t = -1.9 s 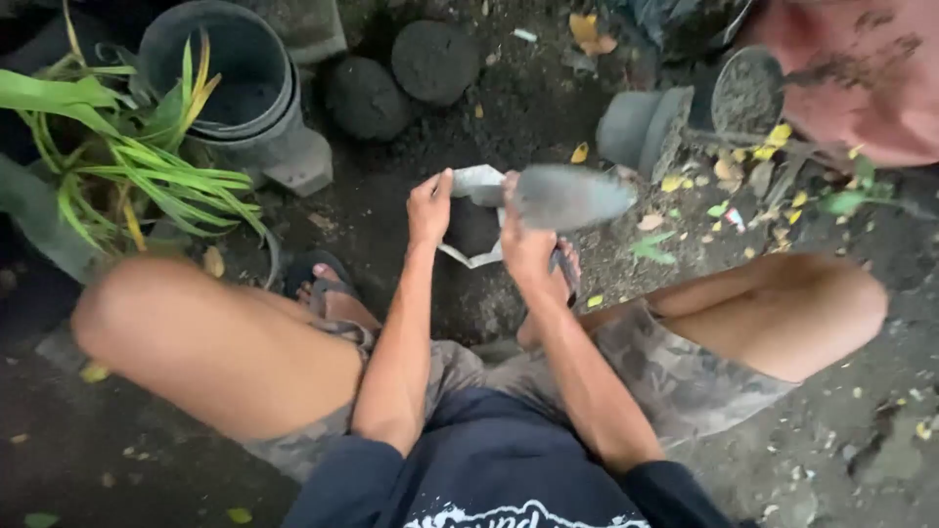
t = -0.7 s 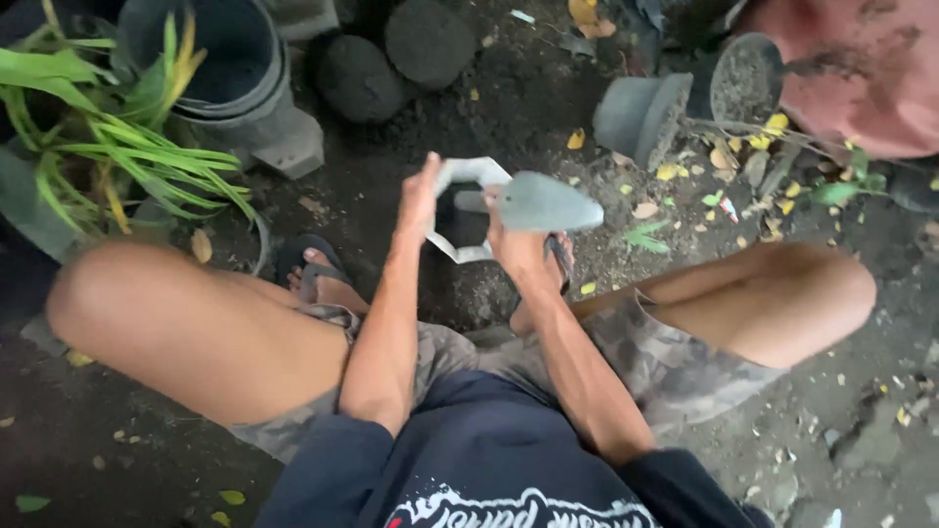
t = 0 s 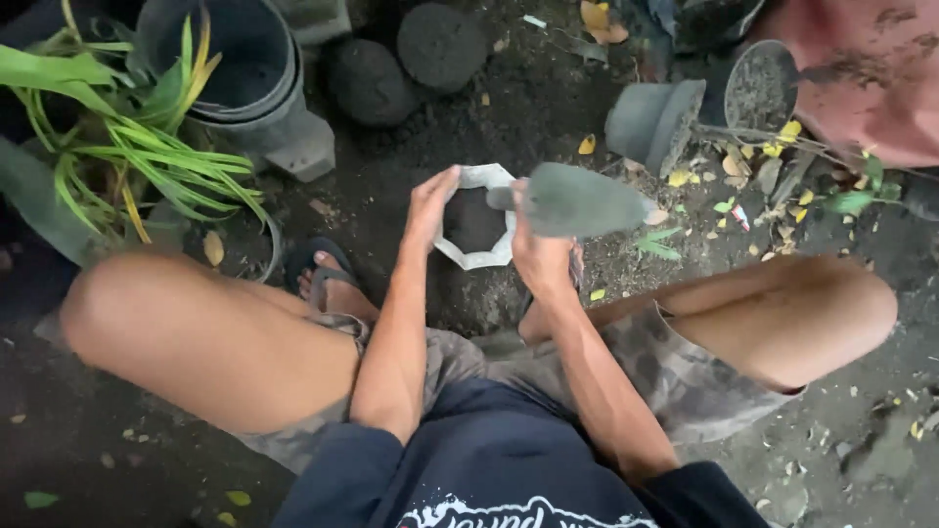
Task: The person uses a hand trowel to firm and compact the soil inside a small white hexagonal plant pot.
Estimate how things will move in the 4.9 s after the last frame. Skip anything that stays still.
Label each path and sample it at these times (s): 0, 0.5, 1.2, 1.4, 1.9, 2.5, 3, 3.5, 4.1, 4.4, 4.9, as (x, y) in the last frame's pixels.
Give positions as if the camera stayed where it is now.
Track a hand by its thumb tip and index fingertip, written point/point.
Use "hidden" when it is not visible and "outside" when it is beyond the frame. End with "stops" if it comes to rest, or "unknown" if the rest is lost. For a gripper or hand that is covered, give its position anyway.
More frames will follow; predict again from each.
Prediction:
metal hand trowel: (566, 201) (553, 191) (557, 209) (578, 194) (570, 199) (554, 207) (547, 200) (536, 201) (535, 201) (525, 213) (568, 216)
left hand: (462, 170)/(461, 171) (462, 163)/(462, 163) (466, 171)/(466, 170) (465, 168)/(464, 167) (464, 163)/(463, 164) (445, 160)/(463, 170) (439, 158)/(467, 168) (439, 156)/(462, 164) (444, 156)/(460, 167) (447, 156)/(454, 167) (460, 163)/(461, 161)
right hand: (518, 204)/(514, 190) (509, 205)/(508, 187) (523, 212)/(520, 198) (534, 204)/(529, 187) (526, 205)/(524, 194) (497, 217)/(505, 207) (499, 214)/(490, 210) (489, 208)/(489, 197) (488, 226)/(476, 212) (479, 219)/(475, 208) (508, 221)/(498, 219)

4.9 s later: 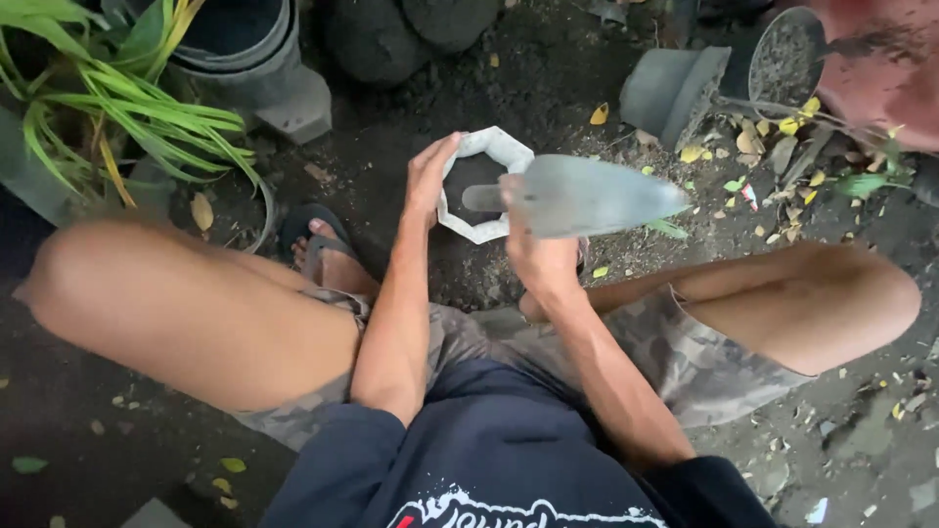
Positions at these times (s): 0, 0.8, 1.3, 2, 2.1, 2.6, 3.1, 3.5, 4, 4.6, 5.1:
metal hand trowel: (575, 197) (622, 156) (540, 191) (562, 175) (581, 166) (576, 178) (585, 160) (555, 173) (556, 145) (569, 148) (554, 153)
left hand: (462, 136)/(462, 133) (471, 136)/(474, 134) (475, 137)/(476, 135) (425, 125)/(453, 134) (427, 125)/(457, 134) (414, 125)/(454, 131) (441, 117)/(448, 124) (438, 123)/(447, 125) (430, 117)/(449, 124) (444, 129)/(456, 134) (464, 148)/(453, 139)
right hand: (513, 200)/(501, 197) (546, 166)/(541, 153) (525, 178)/(518, 168) (513, 189)/(512, 177) (520, 173)/(517, 159) (519, 174)/(510, 167) (531, 169)/(526, 160) (512, 195)/(515, 190) (514, 178)/(516, 161) (520, 156)/(525, 137) (513, 168)/(509, 143)

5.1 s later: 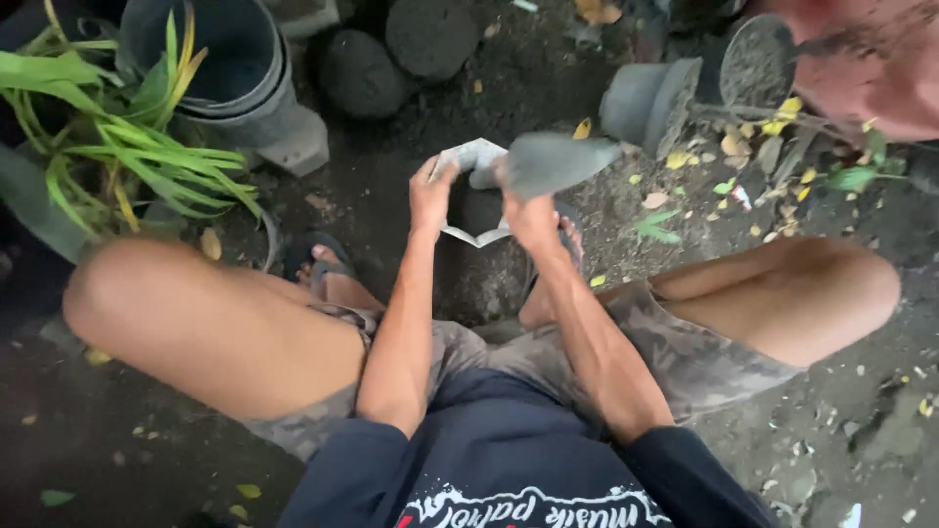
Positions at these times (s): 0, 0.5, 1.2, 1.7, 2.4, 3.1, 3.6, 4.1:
small white faceted plant pot: (478, 192) (378, 218) (345, 196) stops
metal hand trowel: (544, 164) (473, 155) (432, 136) (435, 146) (439, 150) (414, 176) (415, 169) (405, 176)
left hand: (459, 163)/(449, 155) (334, 210)/(321, 200) (295, 183)/(284, 177) stops
right hand: (505, 180)/(500, 157) (472, 177)/(469, 171) (432, 155)/(425, 168) (442, 168)/(444, 175) (448, 171)/(449, 175) (423, 195)/(426, 206) (424, 191)/(425, 196) (414, 193)/(419, 200)

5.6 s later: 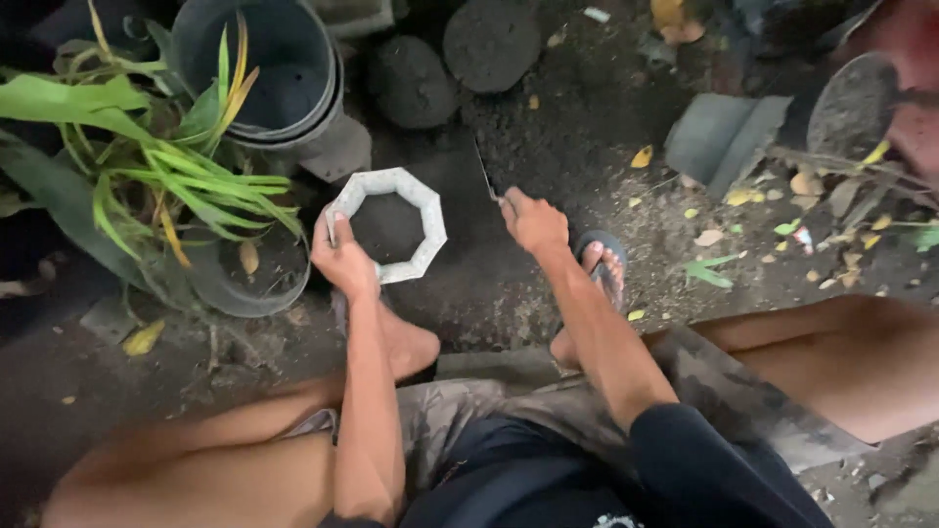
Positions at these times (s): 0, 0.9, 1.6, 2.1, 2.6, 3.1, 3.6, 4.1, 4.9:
small white faceted plant pot: (387, 226) (393, 222) (408, 216) (435, 206) (437, 208) (406, 238) (407, 236) (409, 226) (436, 198)
metal hand trowel: (489, 183) (492, 166) (500, 160) (483, 178) (535, 174) (450, 197) (487, 156) (492, 146) (534, 168)
left hand: (337, 211)/(333, 199) (343, 207)/(338, 196) (368, 198)/(357, 188) (390, 171)/(393, 169) (404, 183)/(396, 172) (362, 215)/(357, 207) (366, 212)/(359, 204) (366, 202)/(362, 195) (396, 174)/(393, 168)
right hand: (508, 207)/(511, 206) (497, 202)/(504, 209) (500, 204)/(519, 201) (488, 244)/(506, 224) (528, 214)/(529, 219) (466, 219)/(463, 228) (485, 181)/(495, 189) (490, 190)/(500, 192) (515, 222)/(534, 213)

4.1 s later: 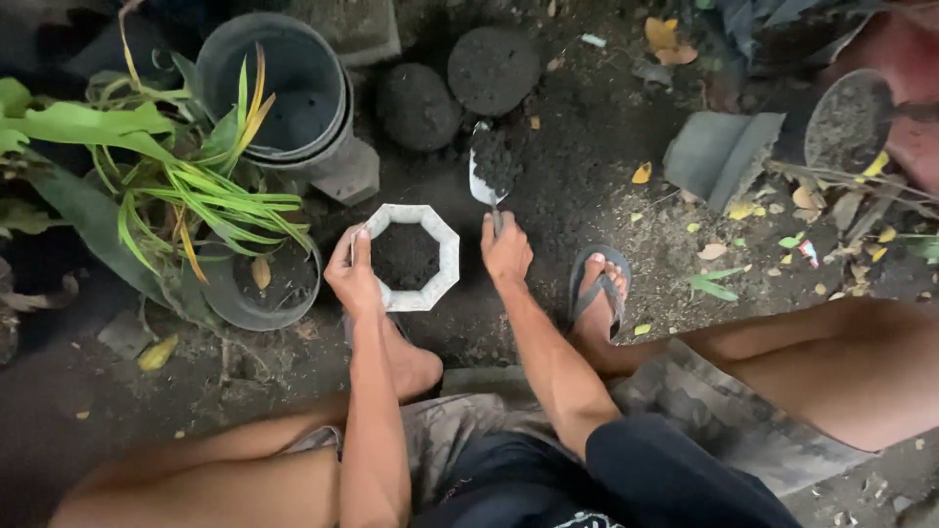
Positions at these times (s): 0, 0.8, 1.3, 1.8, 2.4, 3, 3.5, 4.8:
small white faceted plant pot: (406, 257) (434, 228) (423, 238) (407, 237) (444, 232) (462, 214) (490, 251) (494, 250)
metal hand trowel: (490, 177) (530, 202) (473, 217) (490, 222) (531, 187) (507, 212) (608, 210) (564, 270)
left hand: (363, 232)/(360, 226) (394, 204)/(392, 198) (381, 217)/(379, 209) (358, 225)/(353, 218) (404, 210)/(402, 201) (419, 192)/(417, 188) (463, 222)/(461, 214) (470, 211)/(486, 197)
right hand: (487, 220)/(498, 221) (511, 254)/(530, 245) (481, 241)/(473, 247) (496, 248)/(495, 252) (525, 229)/(535, 229) (516, 263)/(531, 247) (581, 232)/(563, 222) (521, 261)/(511, 249)

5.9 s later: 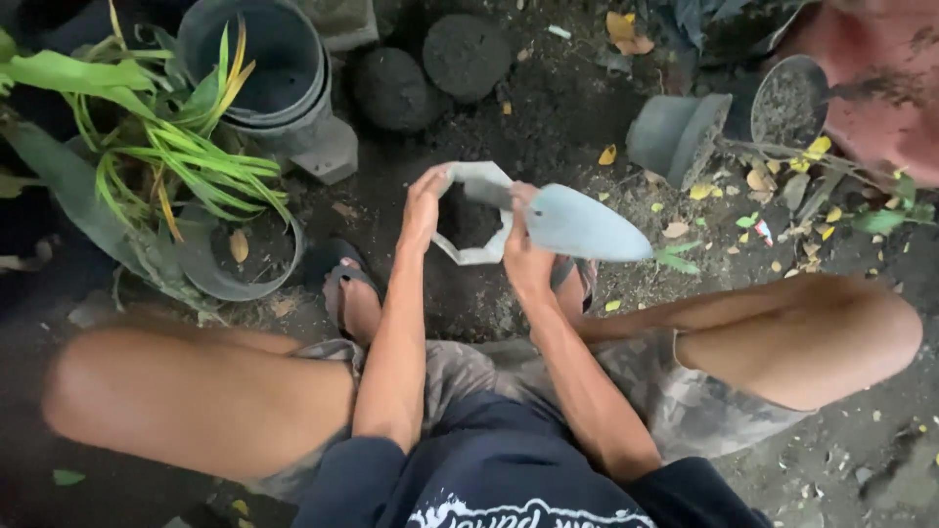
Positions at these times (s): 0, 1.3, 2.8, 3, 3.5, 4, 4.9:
metal hand trowel: (563, 219) (523, 222) (528, 225) (548, 203) (537, 217) (584, 178) (536, 212)
right hand: (519, 202)/(510, 193) (481, 216)/(474, 208) (477, 243)/(485, 249) (494, 218)/(488, 215) (500, 238)/(494, 233) (519, 191)/(509, 179) (503, 207)/(504, 199)

